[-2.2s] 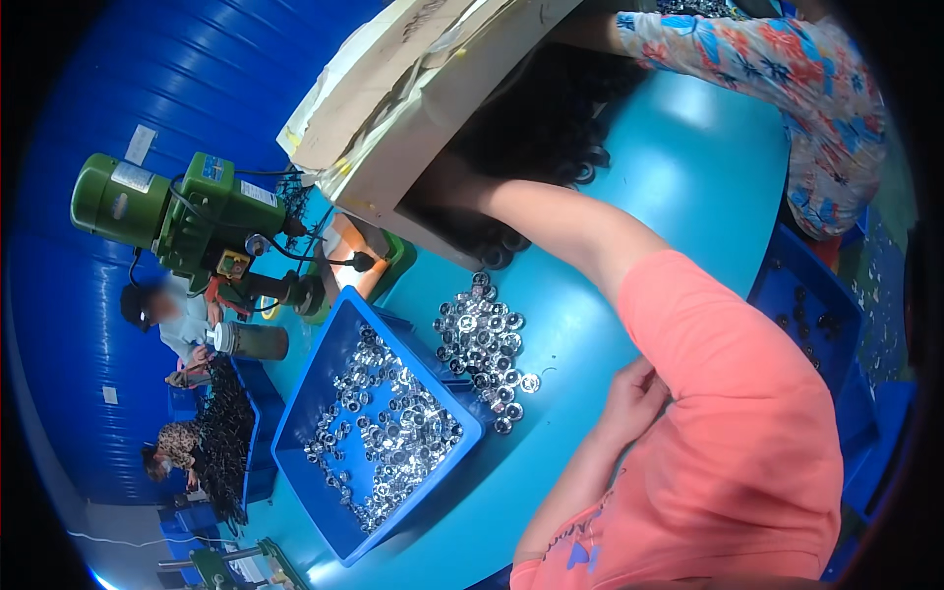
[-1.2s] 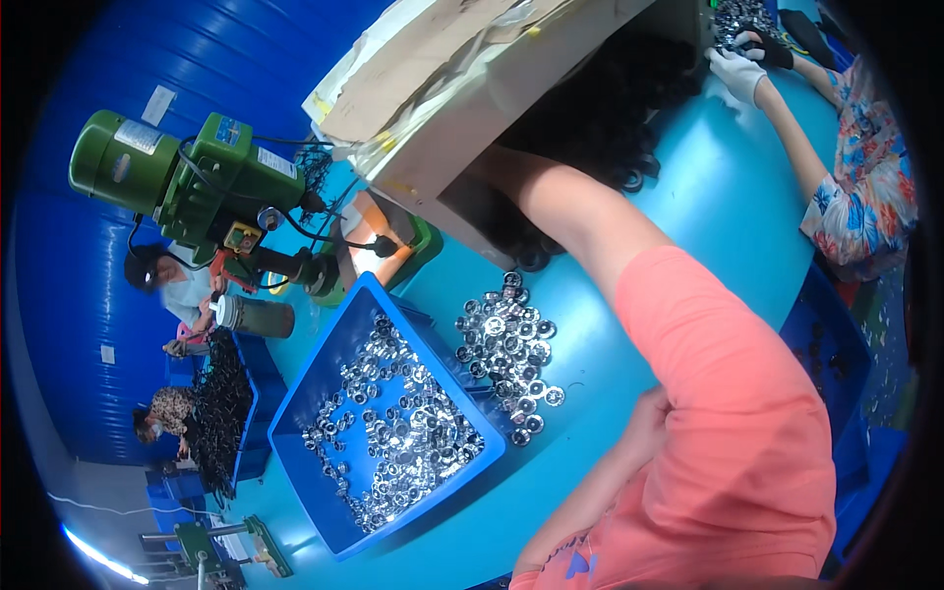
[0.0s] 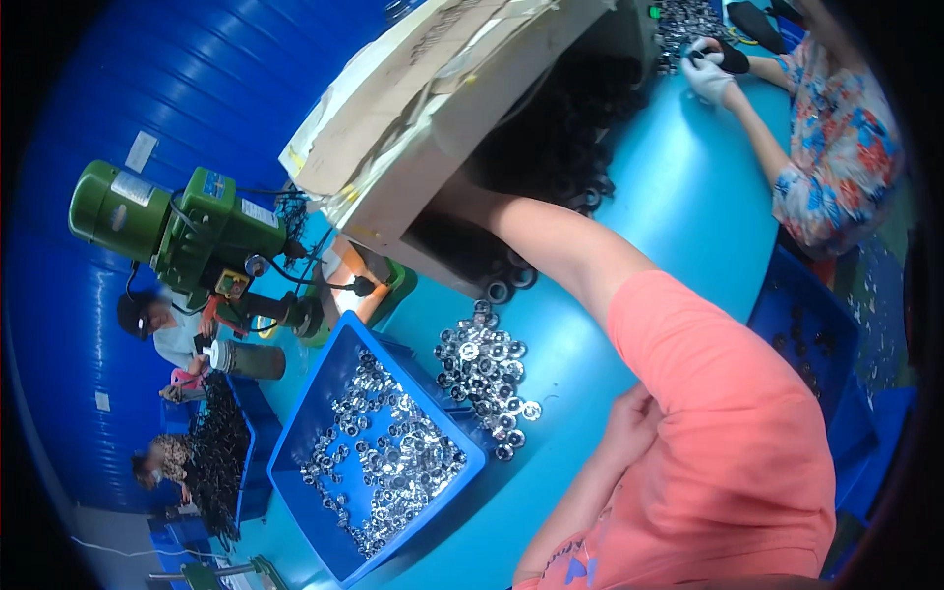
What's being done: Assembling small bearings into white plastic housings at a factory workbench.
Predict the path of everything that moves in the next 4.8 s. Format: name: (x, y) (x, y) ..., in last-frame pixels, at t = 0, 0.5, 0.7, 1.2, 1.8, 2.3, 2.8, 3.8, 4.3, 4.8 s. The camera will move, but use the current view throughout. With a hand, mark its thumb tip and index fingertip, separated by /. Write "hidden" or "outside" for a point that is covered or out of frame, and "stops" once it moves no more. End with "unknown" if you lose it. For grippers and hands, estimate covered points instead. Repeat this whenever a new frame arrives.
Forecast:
heap of black rubber rings: (543, 165) (537, 195) (531, 167) (530, 183) (541, 187) (531, 185) (524, 194) (532, 189) (538, 185) (524, 186)
right hand: (401, 184)/(394, 168) (519, 184)/(525, 146) (453, 190)/(451, 159) (535, 151)/(532, 128) (568, 179)/(553, 150) (525, 142)/(519, 122) (547, 243)/(522, 228) (506, 307)/(485, 275) (511, 301)/(495, 270) (559, 142)/(539, 132)

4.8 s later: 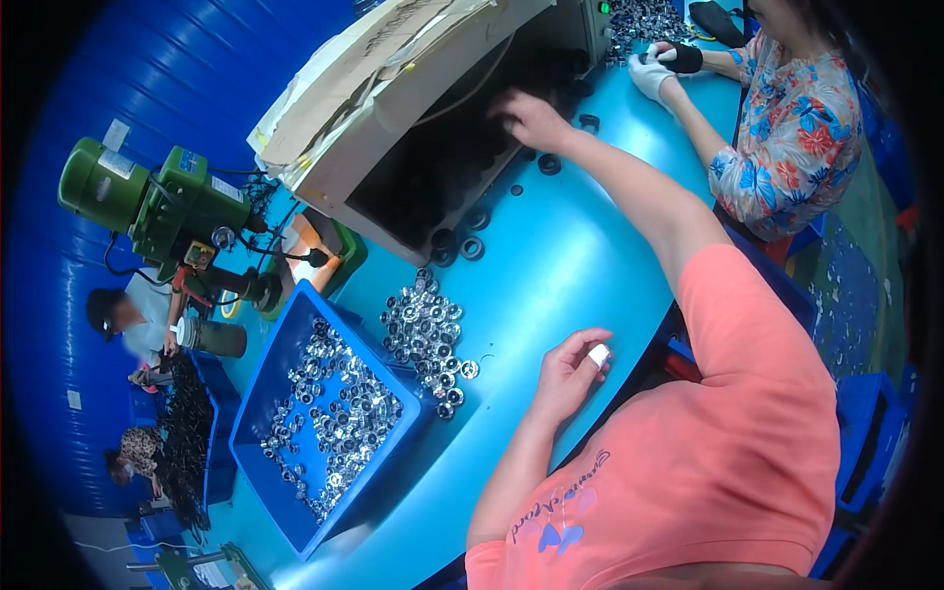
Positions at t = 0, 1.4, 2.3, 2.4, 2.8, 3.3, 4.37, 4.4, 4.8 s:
black rubber ring: (549, 164) (520, 145) (489, 240) (495, 283) (516, 383) (501, 479) (493, 492) stops
left hand: (601, 354)/(608, 337) (602, 353)/(609, 335) (555, 341)/(542, 315) (522, 340)/(493, 312) (531, 390)/(499, 364) (507, 465)/(479, 464) (498, 473)/(490, 464) stops
right hand: (511, 123)/(493, 113) (515, 160)/(513, 136) (501, 236)/(497, 231) (507, 277)/(501, 271) (528, 370)/(520, 363) (559, 400)/(554, 392) (557, 361)/(553, 355) (557, 363)/(553, 356) (518, 378)/(516, 366)

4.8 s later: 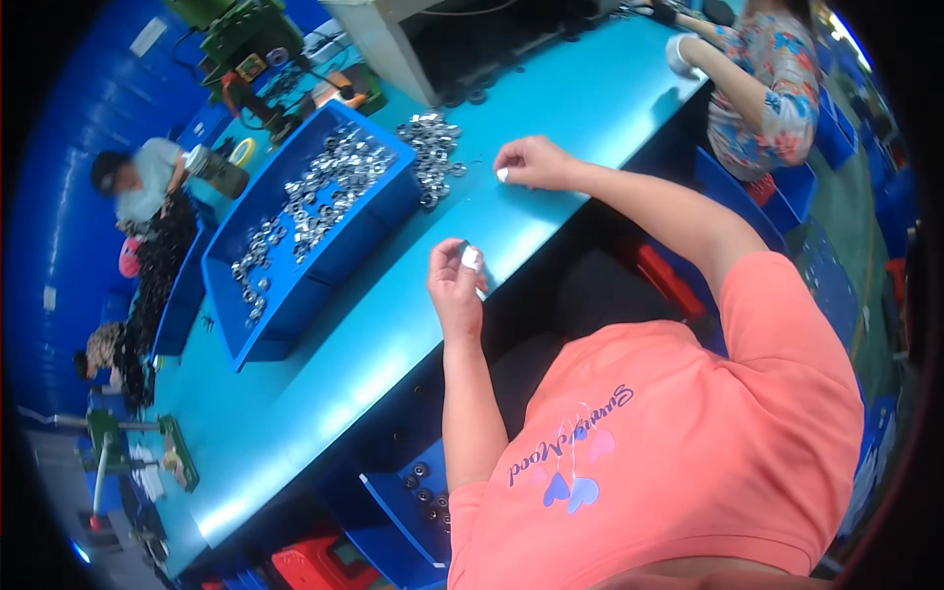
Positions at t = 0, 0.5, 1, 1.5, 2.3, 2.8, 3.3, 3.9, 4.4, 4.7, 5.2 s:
black rubber ring: (465, 251) (437, 258) (439, 191) (454, 168) (451, 175) (444, 169) (446, 172) (442, 178) (450, 185) (450, 185) (455, 179)
chrome hub insert: (459, 170) (466, 174) (460, 150) (464, 135) (470, 169) (463, 167) (457, 162) (453, 168) (464, 184) (463, 180) (461, 174)
left hand: (470, 251)/(464, 245) (404, 267)/(442, 245) (405, 196)/(443, 175) (434, 173)/(452, 154) (472, 178)/(440, 180) (446, 175)/(443, 173) (451, 173)/(440, 164) (449, 176)/(444, 168) (453, 184)/(448, 173) stops
right hand: (502, 178)/(501, 175) (466, 184)/(459, 172) (467, 158)/(446, 152) (469, 129)/(447, 141) (471, 165)/(461, 178) (465, 167)/(455, 165) (467, 168)/(455, 156) (462, 170)/(446, 162) (467, 181)/(455, 177) (466, 182)/(458, 179) (463, 171)/(458, 176)

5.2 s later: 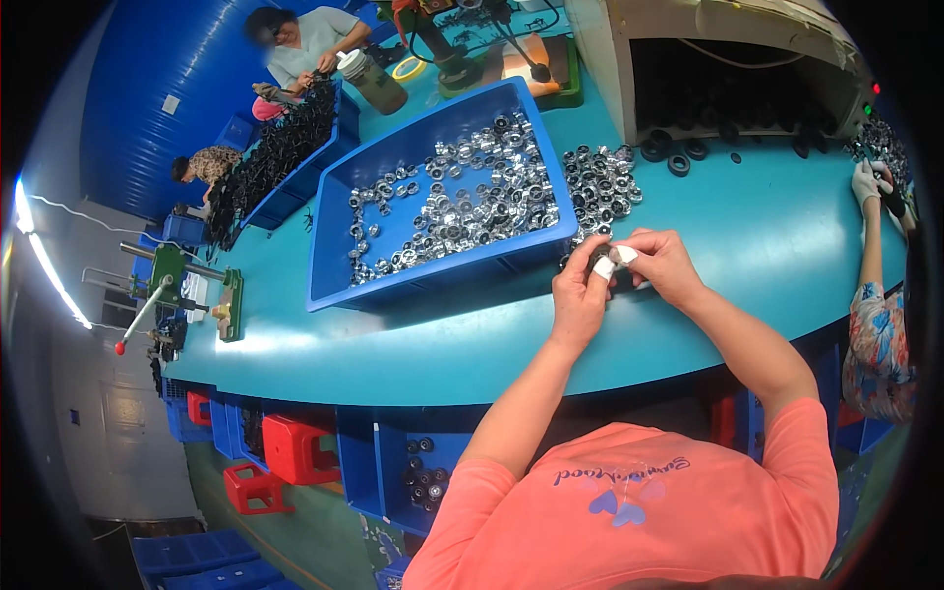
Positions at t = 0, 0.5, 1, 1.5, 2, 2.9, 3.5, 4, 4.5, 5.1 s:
black rubber ring: (605, 258) (599, 255) (599, 253) (605, 255) (608, 261) (606, 257) (610, 262) (606, 267) (606, 257) (420, 416)
chrome hub insert: (614, 257) (609, 251) (599, 253) (608, 255) (610, 262) (609, 259) (610, 261) (608, 259) (606, 257) (419, 415)
left hand: (607, 264)/(607, 242) (602, 260)/(602, 234) (619, 272)/(600, 228) (617, 272)/(602, 231) (617, 277)/(605, 234) (615, 272)/(600, 233) (621, 278)/(609, 236) (608, 266)/(605, 240) (622, 275)/(605, 233) (454, 413)/(435, 400)
right hand: (617, 256)/(610, 253) (614, 250)/(605, 248) (612, 252)/(604, 248) (616, 257)/(609, 253) (618, 265)/(611, 251) (617, 264)/(615, 247) (620, 246)/(617, 257) (613, 250)/(616, 255) (619, 235)/(614, 251) (680, 174)/(690, 160)

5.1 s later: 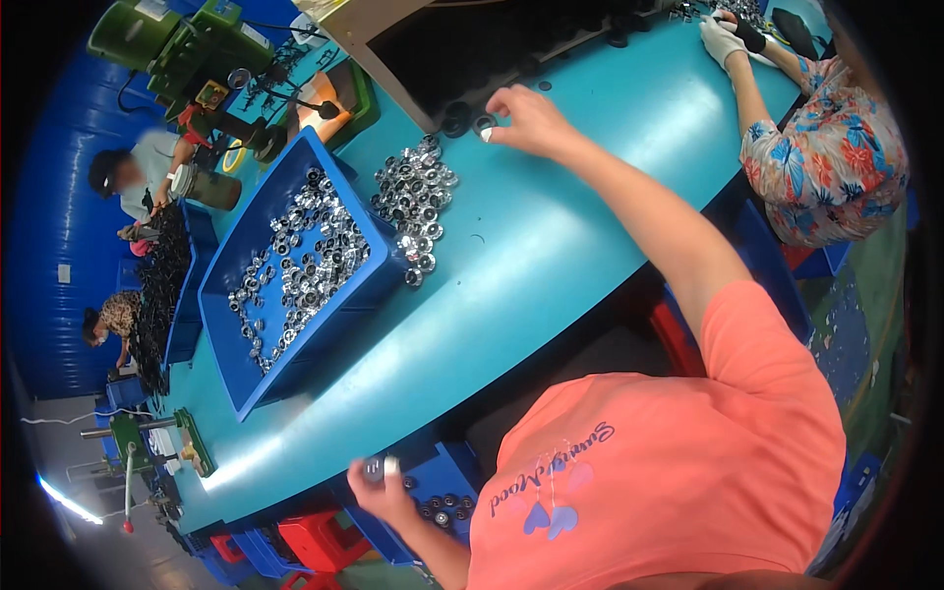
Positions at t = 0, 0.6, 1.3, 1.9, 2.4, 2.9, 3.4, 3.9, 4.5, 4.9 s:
black rubber ring: (375, 469) (382, 429) (373, 471) hidden hidden hidden hidden hidden hidden hidden
chrome hub insert: (373, 469) (378, 431) hidden hidden hidden hidden hidden hidden hidden hidden
black rubber ring: (485, 124) (509, 146) (504, 150) (463, 285) (444, 264) (436, 265) (449, 267) (437, 264) (436, 237) (425, 249)
chrome hub insert: hidden hidden hidden hidden hidden (428, 159) (461, 152) (457, 204) (450, 229) (433, 236)
left hand: (402, 453)/(380, 449) (398, 441)/(376, 412) (357, 478)/(367, 442) (433, 325)/(452, 284) (421, 251)/(460, 243) (413, 254)/(455, 242) (487, 267)/(435, 255) (471, 261)/(432, 249) (440, 255)/(442, 242) (438, 255)/(434, 249)
right hand: (484, 137)/(490, 117) (509, 152)/(504, 128) (509, 154)/(505, 131) (481, 292)/(456, 266) (442, 170)/(421, 153) (429, 175)/(430, 159) (463, 159)/(457, 150) (460, 196)/(446, 205) (452, 234)/(441, 229) (450, 250)/(445, 247)

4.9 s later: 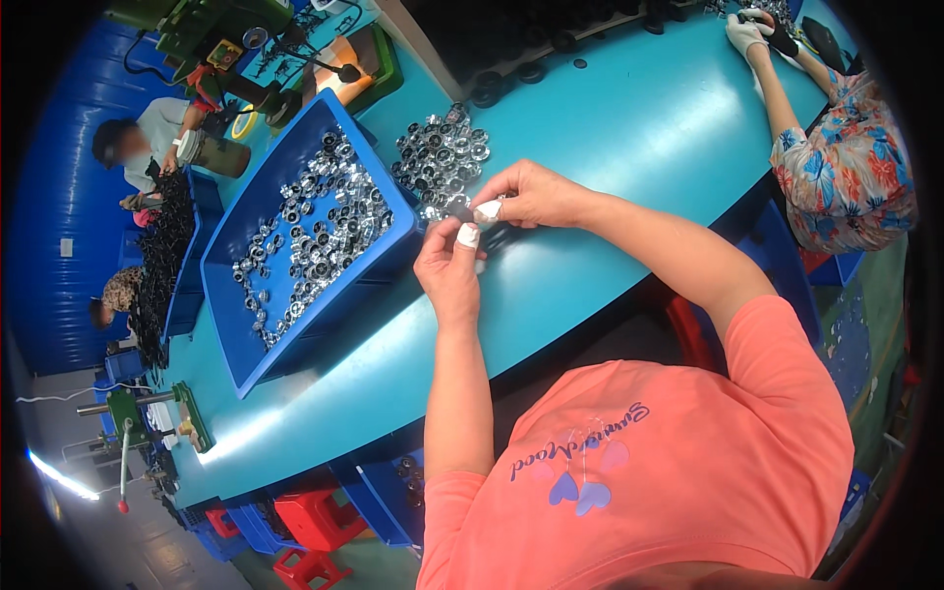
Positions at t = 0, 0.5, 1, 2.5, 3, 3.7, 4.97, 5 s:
chrome hub insert: (463, 205) (488, 211) (490, 172) (480, 210) (479, 216) (473, 224) hidden hidden
left hand: (468, 226)/(463, 219) (467, 228)/(470, 222) (453, 231)/(459, 221) (468, 228)/(467, 215) (476, 227)/(463, 206) (469, 225)/(459, 204) (447, 225)/(446, 205) (446, 224)/(445, 204)
right hand: (482, 221)/(475, 217) (483, 231)/(485, 221) (494, 181)/(460, 156) (483, 221)/(466, 205) (491, 223)/(484, 211) (484, 227)/(465, 207) (472, 228)/(454, 213) (470, 226)/(452, 212)

